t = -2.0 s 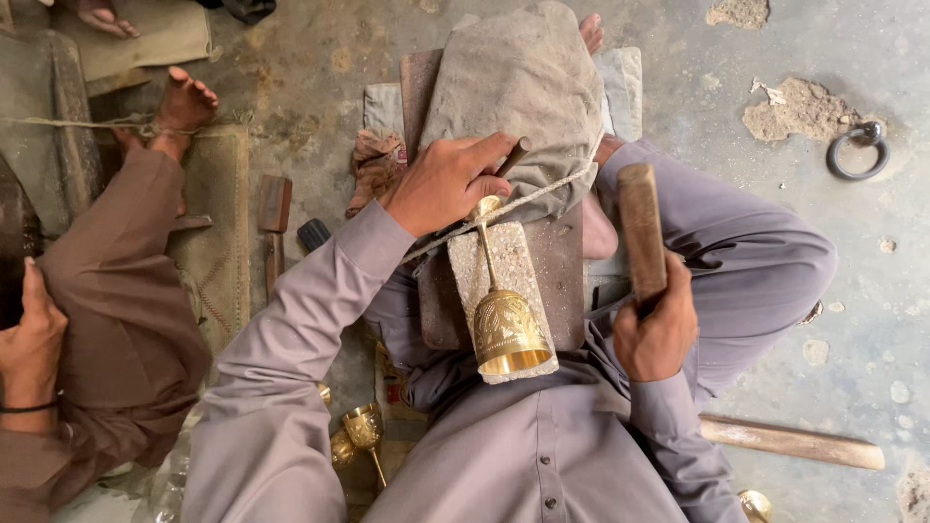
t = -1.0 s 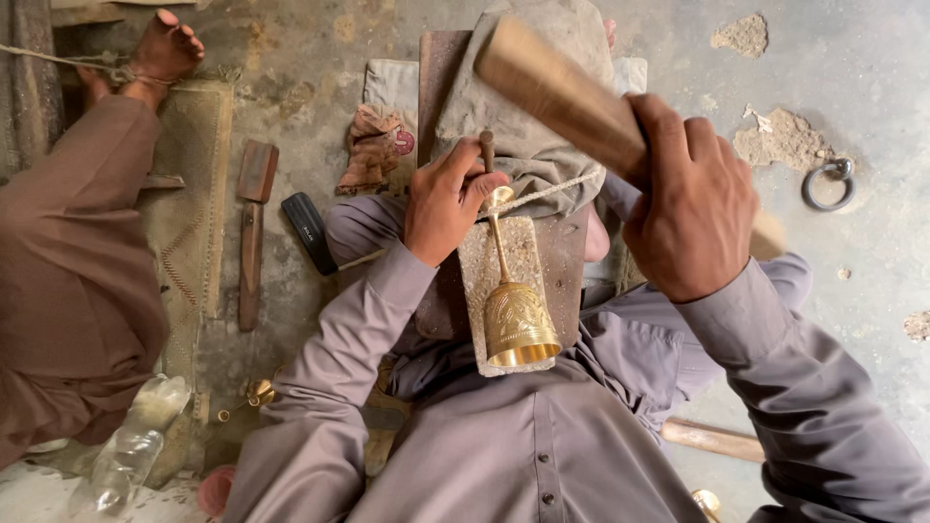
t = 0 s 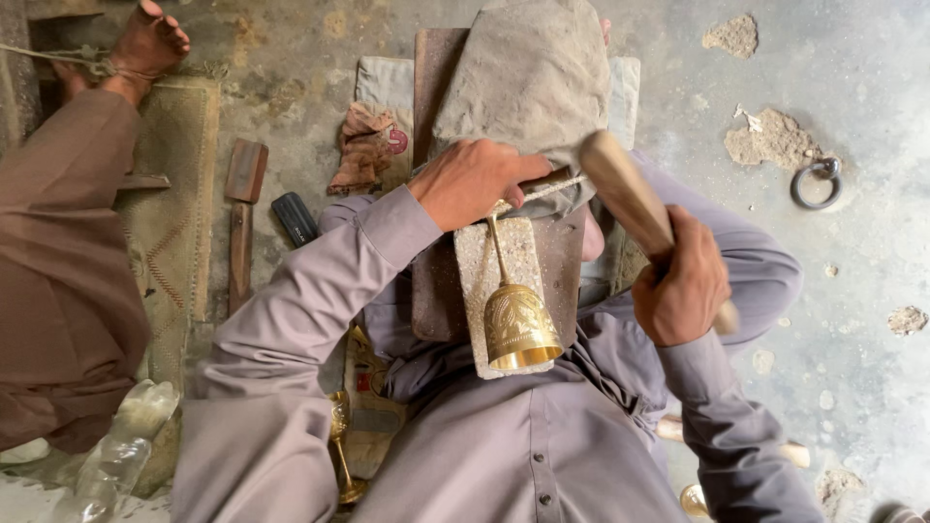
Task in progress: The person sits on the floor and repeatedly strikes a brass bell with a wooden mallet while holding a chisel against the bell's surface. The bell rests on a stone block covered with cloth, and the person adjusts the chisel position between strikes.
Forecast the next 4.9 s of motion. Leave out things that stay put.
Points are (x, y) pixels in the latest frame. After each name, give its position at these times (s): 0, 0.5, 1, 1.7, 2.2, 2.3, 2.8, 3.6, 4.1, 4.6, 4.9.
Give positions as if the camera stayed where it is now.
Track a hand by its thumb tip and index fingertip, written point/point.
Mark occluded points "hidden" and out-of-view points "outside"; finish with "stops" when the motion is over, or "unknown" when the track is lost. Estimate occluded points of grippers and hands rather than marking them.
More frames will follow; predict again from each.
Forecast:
wooden mallet stick: (650, 221) (653, 230) (755, 198) (578, 92) (560, 113) (552, 87) (616, 91) (619, 298) (592, 317) (592, 317) (608, 307)
small chisel: (541, 183) (508, 154) (522, 164) (471, 164) (461, 166) (462, 165) (480, 165) (455, 187) (478, 179) (484, 180) (480, 150)
left hand: (525, 178)/(548, 171) (520, 173)/(521, 143) (526, 192)/(532, 159) (495, 180)/(475, 178) (486, 175)/(471, 179) (487, 175)/(471, 180) (498, 186)/(479, 174) (463, 202)/(451, 186) (482, 200)/(477, 183) (486, 200)/(482, 181) (496, 175)/(474, 163)
right hand: (668, 258)/(674, 208) (666, 275)/(676, 217) (677, 252)/(726, 209) (633, 111)/(632, 74) (616, 129)/(609, 74) (613, 132)/(613, 58) (659, 130)/(642, 88) (605, 289)/(646, 259) (512, 333)/(523, 271) (588, 273)/(622, 247) (604, 303)/(632, 260)

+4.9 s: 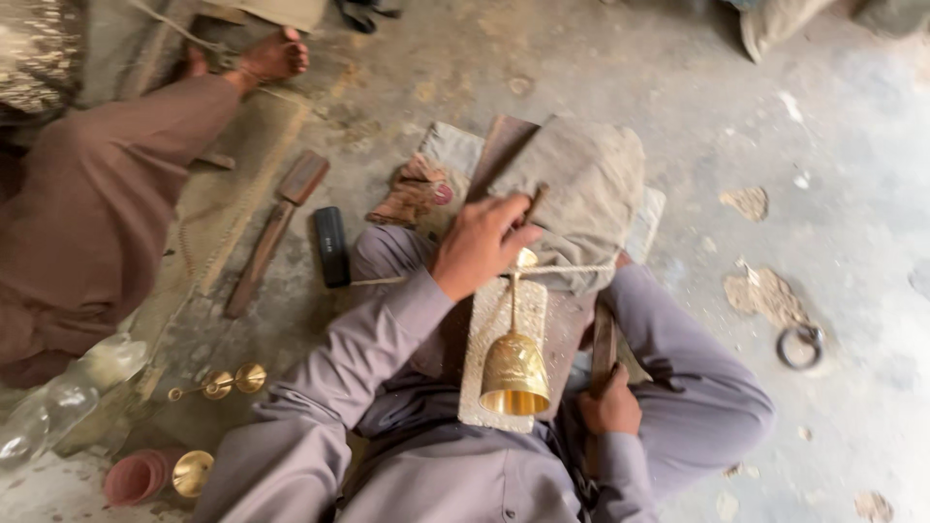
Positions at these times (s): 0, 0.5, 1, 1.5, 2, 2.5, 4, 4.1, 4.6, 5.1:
wooden mallet stick: (600, 378) (665, 381) (659, 335) (711, 340) (698, 255) (699, 191) (749, 273) (787, 270) (729, 224) (676, 179)
small chisel: (530, 208) (583, 247) (583, 255) (585, 249) (565, 213) (535, 204) (568, 226) (569, 233) (538, 220) (548, 224)
left hand: (537, 231)/(521, 216) (571, 270)/(599, 241) (567, 253)/(603, 255) (567, 253)/(590, 246) (567, 237)/(560, 213) (551, 219)/(533, 211) (568, 246)/(576, 220) (565, 248)/(577, 225) (552, 237)/(540, 224) (546, 227)/(539, 219)
right hand: (589, 383)/(623, 351) (609, 396)/(631, 382) (615, 369)/(653, 346) (622, 363)/(655, 350) (666, 286)/(701, 276) (701, 233)/(710, 221) (690, 351)/(724, 324) (701, 341)/(745, 321) (697, 243)/(707, 222) (664, 247)/(686, 213)

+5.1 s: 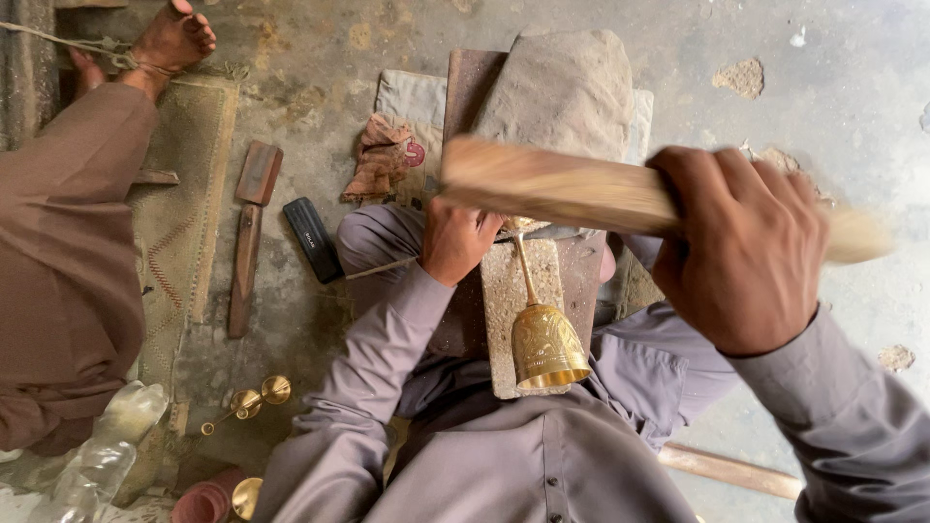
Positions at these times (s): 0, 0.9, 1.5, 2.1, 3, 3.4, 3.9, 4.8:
wooden mallet stick: (654, 200) (775, 248) (606, 330) (674, 283) (707, 158) (702, 236) (661, 271) (679, 229)
small chisel: (517, 193) (538, 198) (492, 196) (523, 176) (540, 171) (575, 185) (548, 166) (553, 182)
left hand: (517, 194)/(508, 186) (526, 208)/(546, 187) (500, 212)/(486, 199) (544, 195)/(523, 169) (551, 193)/(544, 164) (562, 205)/(580, 184) (564, 188)/(567, 156) (545, 195)/(559, 173)
right hand: (649, 207)/(668, 166) (692, 279)/(704, 250) (569, 375)/(598, 326) (634, 327)/(667, 270) (694, 219)/(700, 178) (660, 270)/(687, 237) (639, 311)/(670, 281) (678, 240)/(701, 208)

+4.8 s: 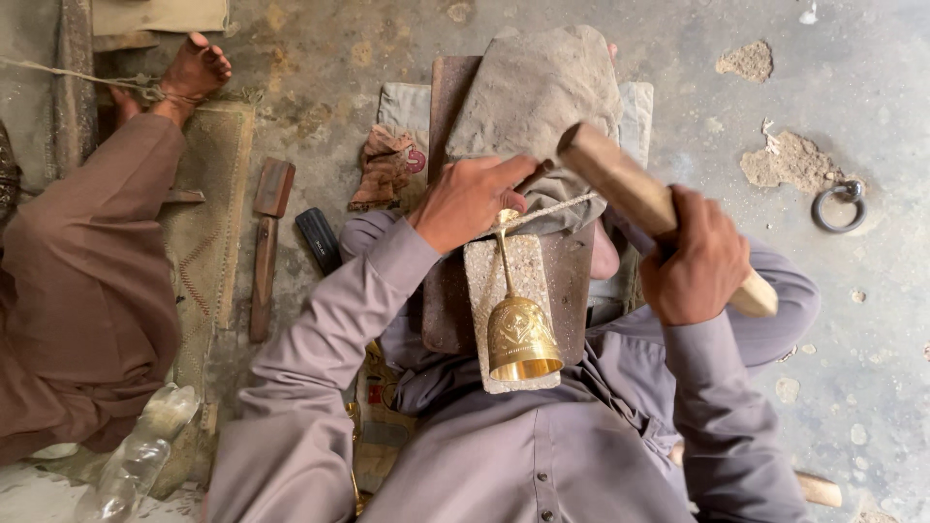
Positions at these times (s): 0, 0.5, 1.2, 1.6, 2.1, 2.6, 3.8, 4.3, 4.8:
wooden mallet stick: (661, 215) (675, 162) (655, 178) (691, 214) (671, 221) (673, 193) (593, 325) (604, 339) (655, 292)
small chisel: (530, 177) (481, 177) (510, 178) (533, 199) (496, 176) (516, 190) (462, 187) (472, 178) (568, 201)
left hand: (525, 191)/(535, 168) (503, 193)/(484, 188) (523, 200)/(516, 166) (522, 218)/(535, 192) (508, 201)/(498, 163) (517, 206)/(522, 172) (477, 201)/(462, 195) (489, 193)/(470, 187) (553, 221)/(575, 204)
right hand: (661, 226)/(680, 193) (625, 155)/(620, 133) (631, 206)/(655, 177) (649, 248)/(667, 220) (682, 249)/(692, 210) (677, 203)/(677, 168) (549, 375)/(592, 321) (574, 376)/(572, 330) (623, 324)/(655, 292)

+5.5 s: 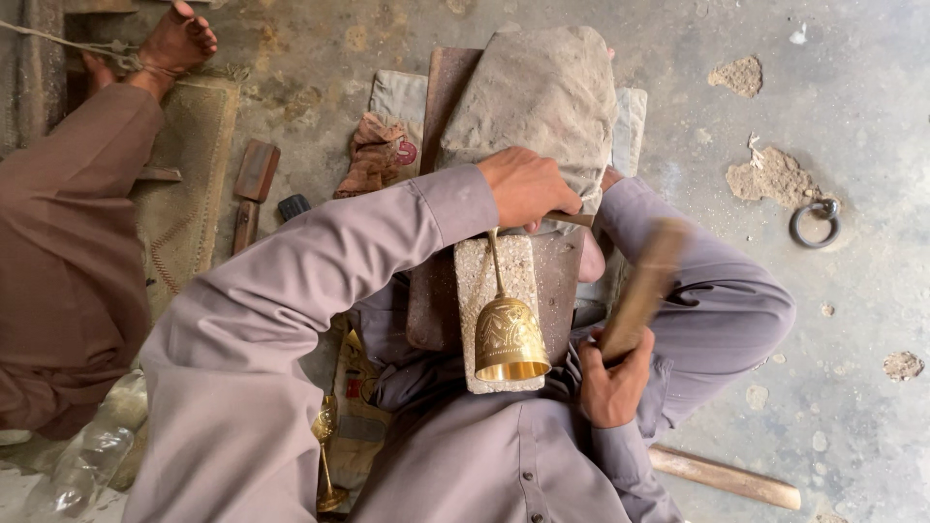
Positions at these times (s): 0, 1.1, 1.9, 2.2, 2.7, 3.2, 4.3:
wooden mallet stick: (636, 302) (669, 167) (631, 282) (671, 274) (654, 222) (604, 140) (651, 253)
small chisel: (562, 218) (511, 173) (550, 179) (551, 186) (533, 172) (484, 170) (532, 207)
left hand: (553, 216)/(560, 219) (525, 198)/(511, 166) (555, 192)/(559, 174) (541, 213)/(558, 174) (537, 195)/(543, 166) (507, 182)/(483, 180) (523, 219)/(535, 197)
right hand: (590, 342)/(621, 324) (681, 206)/(692, 186) (622, 324)/(642, 299) (644, 313)/(674, 286) (672, 249)/(686, 213) (643, 174)/(655, 157) (640, 284)/(657, 262)

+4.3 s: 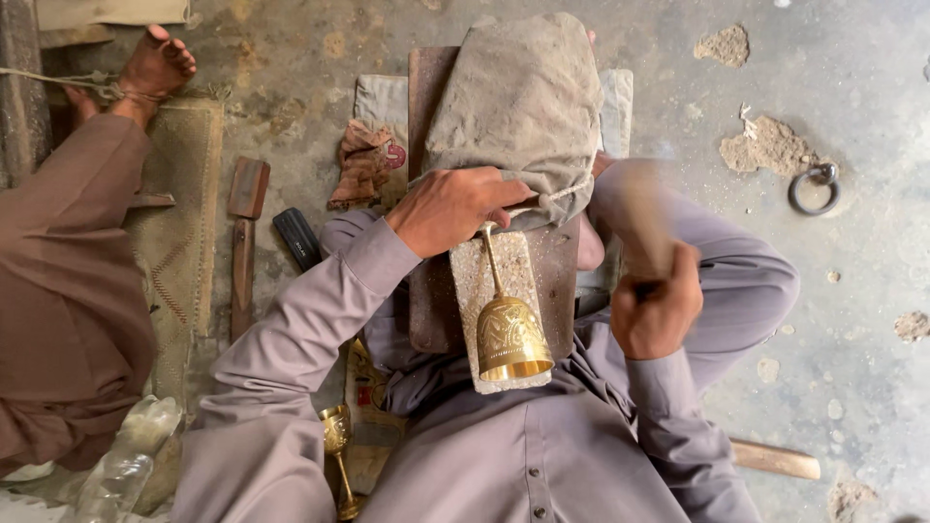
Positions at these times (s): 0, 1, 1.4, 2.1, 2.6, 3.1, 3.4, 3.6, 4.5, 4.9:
wooden mallet stick: (644, 240) (639, 191) (605, 144) (649, 153) (642, 184) (656, 200) (652, 191) (612, 147) (510, 309) (566, 324)
small chisel: (519, 203) (504, 182) (458, 181) (464, 186) (478, 178) (491, 186) (487, 194) (477, 183) (421, 188) (445, 173)
left hand: (511, 217)/(521, 193) (508, 197)/(514, 162) (482, 194)/(464, 193) (483, 193)/(466, 188) (492, 200)/(478, 168) (496, 204)/(495, 167) (491, 204)/(495, 173) (485, 202)/(475, 181) (447, 202)/(434, 207) (469, 183)/(450, 169)
right hand: (635, 272)/(650, 248) (661, 207)/(660, 182) (615, 141)/(619, 136) (637, 143)/(629, 140) (675, 220)/(675, 187) (672, 202)/(670, 174) (657, 189)/(663, 171) (633, 169)/(634, 152) (528, 366)/(555, 319) (546, 381)/(543, 338)

